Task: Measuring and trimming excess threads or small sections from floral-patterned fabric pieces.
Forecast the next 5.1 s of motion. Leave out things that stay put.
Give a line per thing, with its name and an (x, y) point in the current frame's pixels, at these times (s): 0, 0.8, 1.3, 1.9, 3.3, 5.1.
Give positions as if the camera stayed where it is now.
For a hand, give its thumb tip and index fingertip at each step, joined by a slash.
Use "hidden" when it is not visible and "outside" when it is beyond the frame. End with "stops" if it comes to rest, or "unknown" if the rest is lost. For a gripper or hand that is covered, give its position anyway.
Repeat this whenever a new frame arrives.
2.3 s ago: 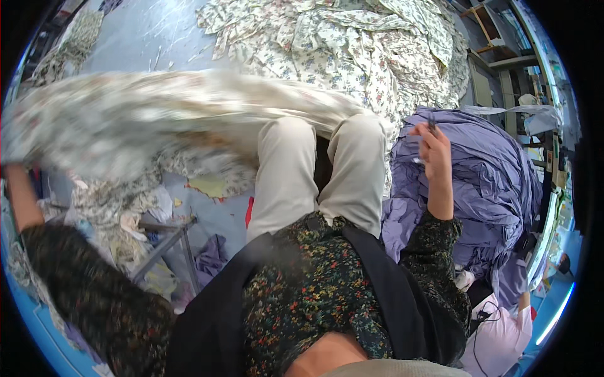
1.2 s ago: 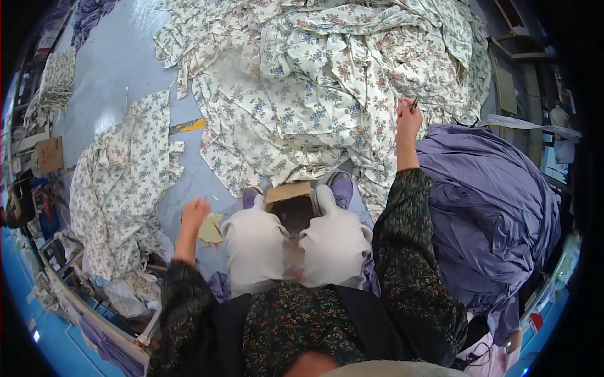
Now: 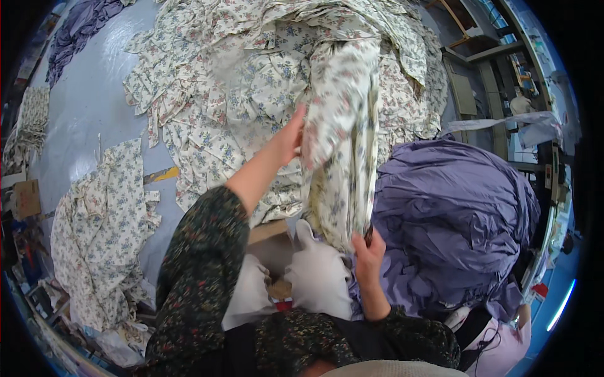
black thread snips: (369, 235) (381, 221) (324, 127) (403, 169) (382, 149) hidden
blue and pink floral fabric cover with ties: (340, 123) (243, 194) (226, 187) (268, 150) (286, 121) (273, 203)
left hand: (303, 110)/(315, 122) outside (100, 353)/(100, 348) (228, 169)/(224, 150) (232, 48)/(225, 29) (33, 283)/(31, 277)
right hand: (356, 234)/(355, 230) (371, 230)/(364, 228) (310, 132)/(326, 120) (404, 154)/(397, 147) (369, 147)/(372, 140) (548, 276)/(549, 262)

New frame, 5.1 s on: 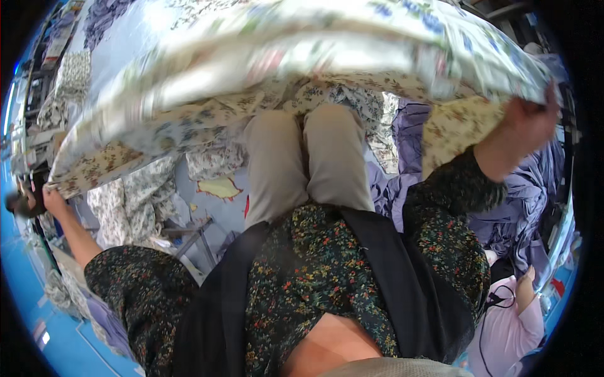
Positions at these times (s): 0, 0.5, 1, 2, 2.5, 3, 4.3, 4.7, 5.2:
black thread snips: hidden (420, 128) (451, 105) (351, 187) (334, 149) (328, 150) (374, 126) (333, 155) (322, 151)
blue and pink floral fabric cover with ties: (302, 57) (274, 107) (272, 110) (277, 133) (265, 139) (265, 139) (262, 140) (259, 138) (255, 139)
left hand: (51, 189)/(51, 185) (191, 198)/(190, 197) (233, 118)/(227, 108) (302, 141)/(312, 149) (317, 156)/(314, 156) (320, 159)/(319, 159) (311, 149)/(311, 143) stops
right hand: (541, 82)/(535, 71) (415, 112)/(418, 118) (430, 99)/(430, 107) (339, 194)/(344, 198) (333, 153)/(339, 149) (331, 153)/(337, 149) (364, 136)/(349, 130) (329, 159)/(336, 152) (326, 155)/(332, 150)

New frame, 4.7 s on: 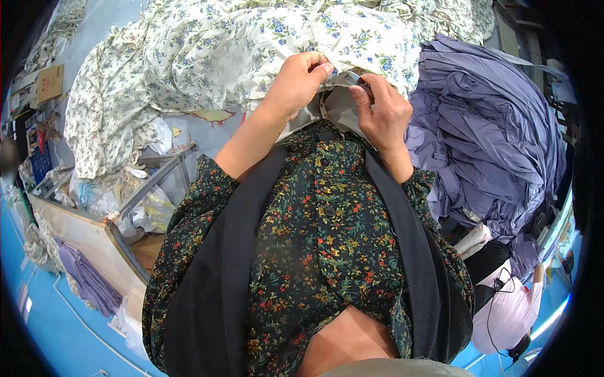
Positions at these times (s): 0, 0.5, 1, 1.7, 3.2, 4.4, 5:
black thread snips: (361, 83) (348, 75) (358, 76) (372, 78) (364, 90) (366, 84) (393, 93)
left hand: (333, 69)/(332, 70) (334, 68)/(335, 71) (335, 69)/(337, 70) (343, 86)/(361, 78) (347, 78)/(346, 71) (353, 93)/(348, 98) (357, 88)/(352, 94)
right hand: (355, 86)/(365, 81) (352, 80)/(361, 77) (366, 79)/(365, 86) (362, 85)/(355, 78) (370, 95)/(371, 98) (361, 84)/(368, 79) (377, 87)/(378, 85)

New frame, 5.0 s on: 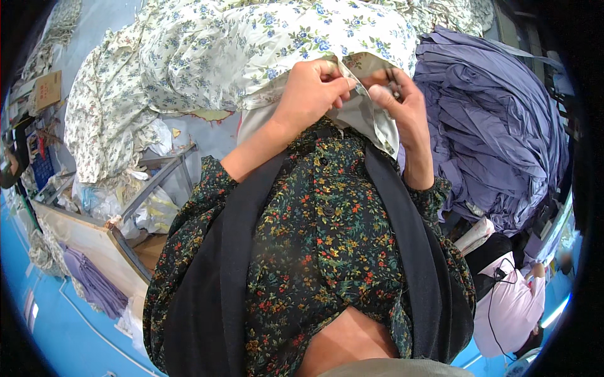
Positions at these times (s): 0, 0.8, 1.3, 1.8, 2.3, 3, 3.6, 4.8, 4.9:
black thread snips: (392, 87) (380, 88) (372, 85) (372, 81) (370, 86) (370, 87) (409, 77) (361, 93) (361, 93)
left hand: (354, 82)/(349, 89) (344, 72)/(340, 90) (348, 79)/(347, 92) (344, 75)/(346, 84) stops
right hand: (375, 81)/(375, 79) (366, 94)/(362, 96) (358, 84)/(361, 82) (370, 84)/(372, 79) (365, 88)/(373, 81) (369, 84)/(368, 82) (393, 90)/(386, 96) (367, 97)/(369, 94) (367, 96)/(369, 94)

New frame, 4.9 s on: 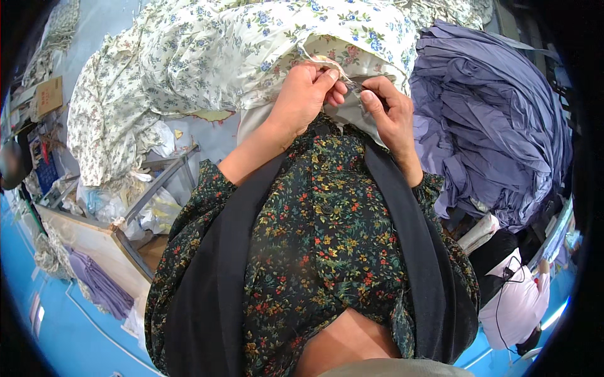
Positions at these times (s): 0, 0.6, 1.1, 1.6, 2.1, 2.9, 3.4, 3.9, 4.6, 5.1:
black thread snips: (359, 90) (383, 83) (367, 91) (376, 83) (392, 73) (367, 82) (404, 70) (378, 87) (375, 75) (358, 89)
left hand: (337, 71)/(344, 78) (341, 82)/(350, 75) (333, 62)/(341, 62) (349, 85)/(348, 85) (344, 83)/(346, 85) (346, 83)/(348, 83) (344, 83)/(344, 84) (329, 72)/(332, 69) (348, 91)/(347, 94) (341, 82)/(341, 83)
right hand: (365, 93)/(367, 90) (367, 91)/(364, 88) (356, 97)/(349, 96) (361, 90)/(357, 88) (387, 79)/(378, 80) (368, 87)/(364, 90) (393, 82)/(386, 83) (364, 93)/(359, 92) (367, 85)/(362, 85) (368, 92)/(369, 94)

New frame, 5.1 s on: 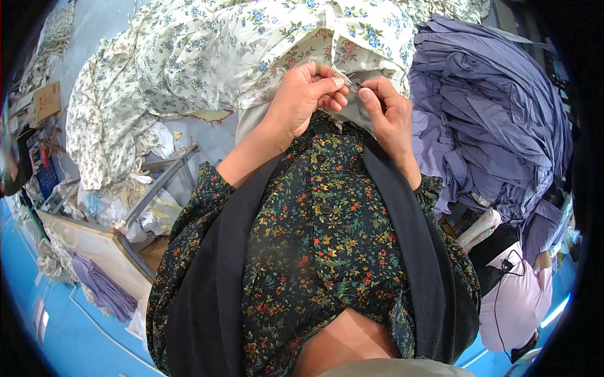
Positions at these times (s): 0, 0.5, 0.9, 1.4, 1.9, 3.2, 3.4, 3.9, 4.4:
black thread snips: (357, 86) (359, 85) (377, 73) (365, 83) (350, 86) (346, 78) (346, 86) (366, 84) (387, 79)
blue and pink floral fabric cover with ties: (264, 49) (264, 47) (264, 48) (266, 49) (260, 54) (253, 59) stops
left hand: (339, 79)/(339, 80) (341, 81)/(343, 82) (344, 82)/(346, 84) (332, 72)/(336, 76) (206, 36)/(218, 33) (319, 78)/(320, 89) (320, 81)/(323, 91) (323, 83)/(324, 93) (337, 93)/(340, 102)
right hand: (366, 89)/(367, 91) (364, 88)/(366, 89) (376, 81)/(372, 83) (361, 88)/(355, 93) (338, 90)/(334, 86) (345, 83)/(351, 79) (338, 88)/(343, 82) (351, 96)/(351, 96) (369, 98)/(366, 93)

